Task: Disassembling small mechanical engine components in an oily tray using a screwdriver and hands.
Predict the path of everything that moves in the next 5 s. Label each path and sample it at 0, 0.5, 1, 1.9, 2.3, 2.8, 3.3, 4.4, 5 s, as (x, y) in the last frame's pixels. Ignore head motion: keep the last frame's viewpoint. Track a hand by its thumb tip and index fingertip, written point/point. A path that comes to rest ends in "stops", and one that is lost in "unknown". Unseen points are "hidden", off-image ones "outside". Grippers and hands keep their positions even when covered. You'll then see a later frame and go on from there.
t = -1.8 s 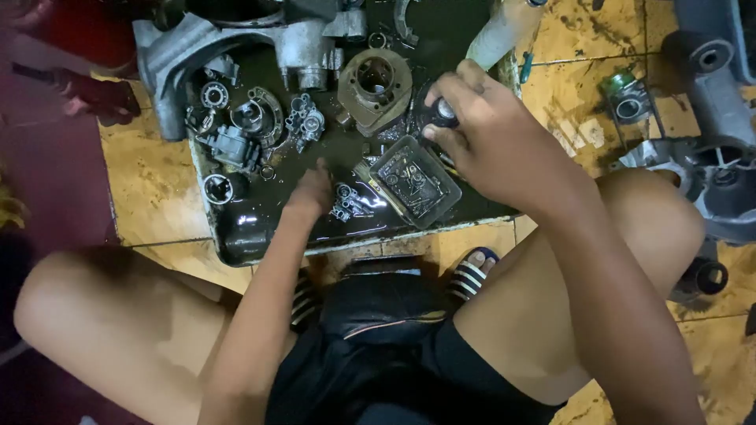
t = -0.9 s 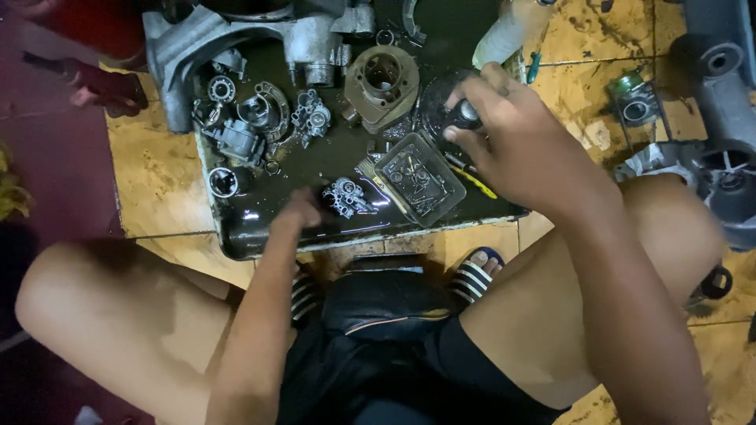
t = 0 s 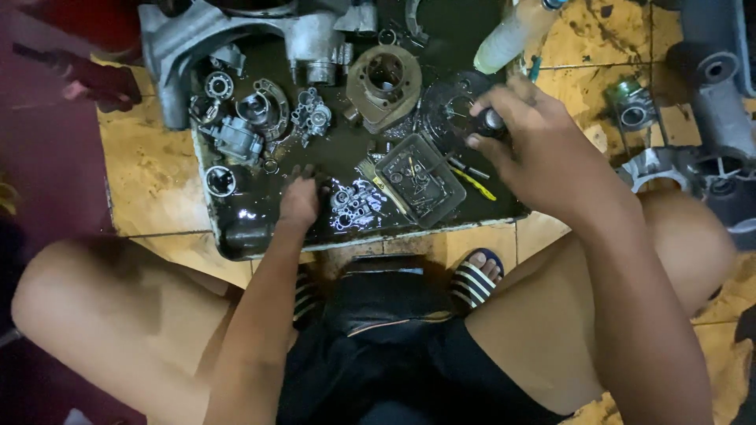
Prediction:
long screwdriver with dark red handle: (475, 128) (479, 127) (498, 132) (502, 134) (495, 125) (506, 133) (497, 148) (524, 162) (519, 154)
gray metal carburetor body: (352, 207) (352, 207) (352, 207) (352, 207) (352, 207) (338, 191) (331, 197) (340, 202) (340, 202)
left hand: (309, 199)/(313, 197) (313, 204)/(325, 192) (356, 167)/(362, 174) (388, 196)/(383, 192) (342, 231)/(334, 181) (342, 211)/(307, 168) (344, 211)/(310, 186) (319, 172)/(323, 170) (315, 156)/(335, 159)
right hand: (477, 146)/(477, 119) (478, 144)/(481, 112) (499, 147)/(507, 118) (500, 154)/(504, 132) (493, 137)/(501, 113) (505, 145)/(511, 121) (490, 153)/(517, 135) (524, 174)/(549, 151) (518, 162)/(541, 139)

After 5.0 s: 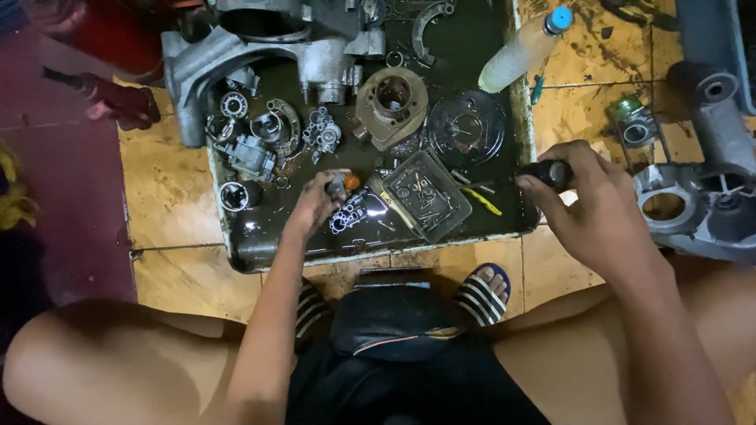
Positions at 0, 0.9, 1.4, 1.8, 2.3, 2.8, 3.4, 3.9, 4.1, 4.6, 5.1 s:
small metal valve with orange cap: (341, 185) (343, 185) (349, 194) (339, 192) (342, 193) (346, 186) (348, 182) (354, 186) (357, 187) (352, 183) (352, 179)
left hand: (326, 173)/(345, 175) (346, 170)/(348, 176) (357, 176)/(355, 187) (353, 189)/(350, 191) (344, 172)/(346, 184) (359, 182)/(350, 171) (352, 191)/(353, 169) (361, 197)/(358, 178) (360, 198)/(362, 181) (353, 192)/(351, 177) (343, 190)/(343, 159)
right hand: (525, 183)/(547, 161) (536, 185)/(559, 165) (533, 185)/(558, 172) (535, 186)/(560, 169) (533, 187)/(557, 169) (530, 187)/(551, 172) (525, 190)/(543, 168) (526, 191)/(547, 175) (526, 189)/(544, 171) (529, 187)/(549, 166) (534, 193)/(555, 172)

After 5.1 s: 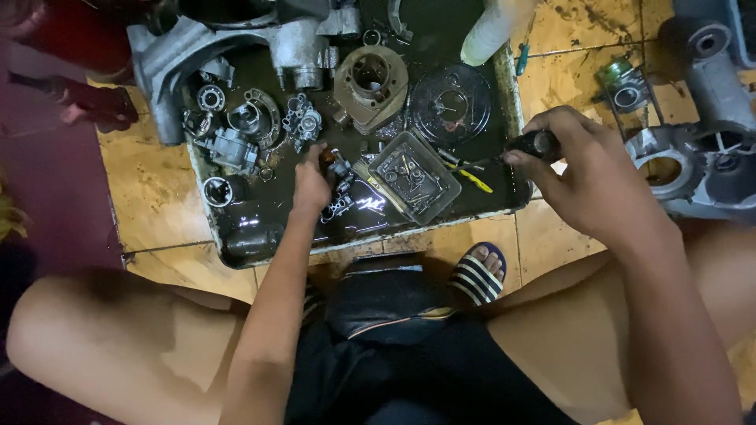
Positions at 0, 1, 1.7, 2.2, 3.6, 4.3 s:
long screwdriver with dark red handle: (512, 149) (504, 151) (430, 169) (412, 177) (359, 169) (391, 172)
left hand: (328, 176)/(325, 145) (314, 174)/(318, 166) (337, 225)/(320, 199) (331, 226)/(304, 198) (351, 227)/(314, 181) (347, 220)/(327, 196)
right hand: (513, 160)/(534, 137) (504, 163)/(518, 135) (448, 181)/(467, 147) (428, 201)/(421, 174) (369, 185)/(355, 152) (406, 189)/(389, 156)

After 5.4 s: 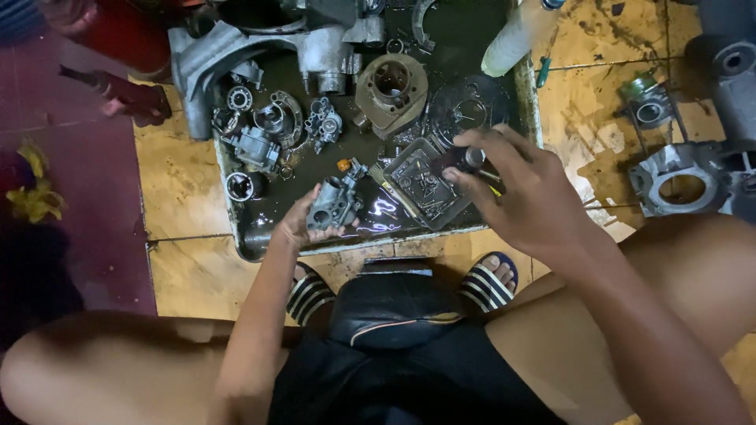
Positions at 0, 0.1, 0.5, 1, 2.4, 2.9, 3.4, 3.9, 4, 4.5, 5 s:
long screwdriver with dark red handle: (446, 163) (449, 159) (457, 157) (469, 149) (436, 212) (408, 213) (409, 213) (414, 212) (416, 213) (417, 212) (419, 204)
gray metal carburetor body: (334, 204) (331, 202) (334, 202) (338, 212) (289, 183) (293, 184) stops
left hand: (320, 182)/(348, 193) (315, 185)/(349, 192) (317, 187)/(353, 199) (332, 198)/(338, 209) (274, 160)/(293, 157) (281, 160)/(294, 161) (276, 158)/(283, 163) (283, 164)/(293, 164) (283, 164)/(293, 158) (290, 169)/(296, 169) (279, 166)/(271, 168)
right hand: (453, 182)/(446, 140) (456, 180)/(459, 143) (465, 175)/(470, 134) (475, 165)/(478, 130) (489, 255)/(464, 208) (448, 255)/(434, 209) (447, 253)/(432, 208) (445, 219)/(448, 209) (450, 222)/(471, 240) (448, 222)/(458, 227) (460, 211)/(454, 207)

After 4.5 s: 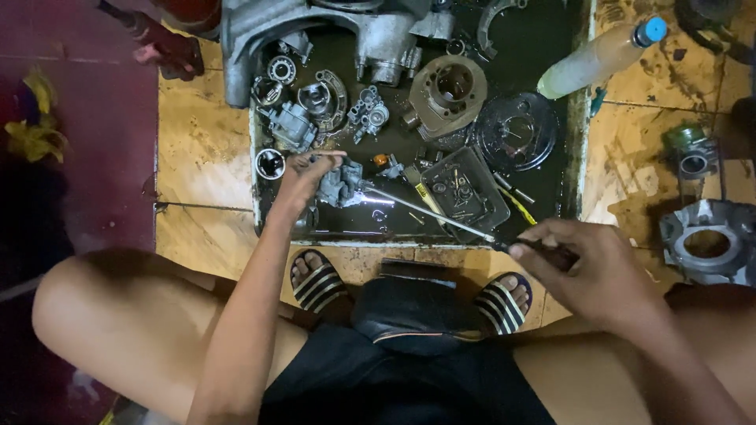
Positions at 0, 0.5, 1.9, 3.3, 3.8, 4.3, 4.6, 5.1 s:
long screwdriver with dark red handle: (478, 233) (479, 223) (471, 232) (467, 229) (484, 213) (474, 220) (474, 219) (476, 211)
gray metal carburetor body: (340, 183) (336, 175) (335, 182) (328, 172) stops
left hand: (337, 159)/(338, 159) (323, 153)/(308, 152) (331, 160)/(334, 163) (322, 149)/(327, 147) (320, 144)/(319, 138) (323, 146)/(332, 139) (311, 141)/(321, 140) (318, 146)/(328, 141)
right hand: (514, 250)/(518, 255) (527, 240)/(515, 233) (502, 274)/(515, 237) (518, 235)/(526, 210) (571, 209)/(563, 205) (520, 259)/(567, 210) (520, 234)/(548, 214) (545, 220)/(574, 203)

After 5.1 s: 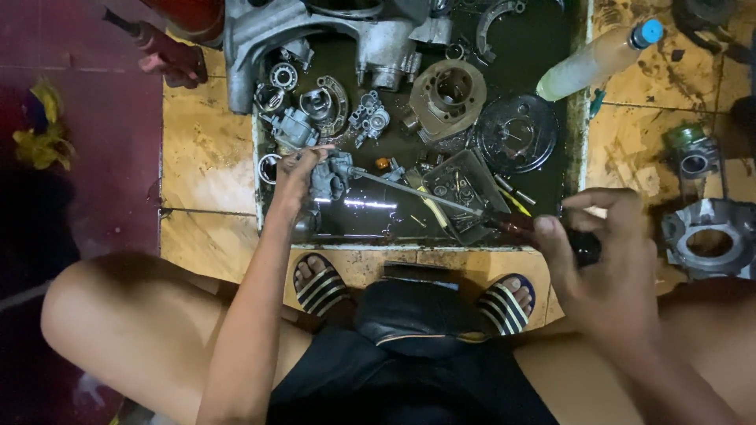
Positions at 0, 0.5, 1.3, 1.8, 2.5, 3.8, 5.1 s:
long screwdriver with dark red handle: (478, 213) (479, 210) (485, 213) (485, 218) (485, 208) (482, 213) (524, 197)
right hand: (547, 221)/(576, 205) (535, 247)/(580, 202) (577, 241)/(603, 180) (545, 230)/(586, 175) (545, 246)/(594, 201) (523, 251)/(575, 191) (597, 221)/(602, 197)

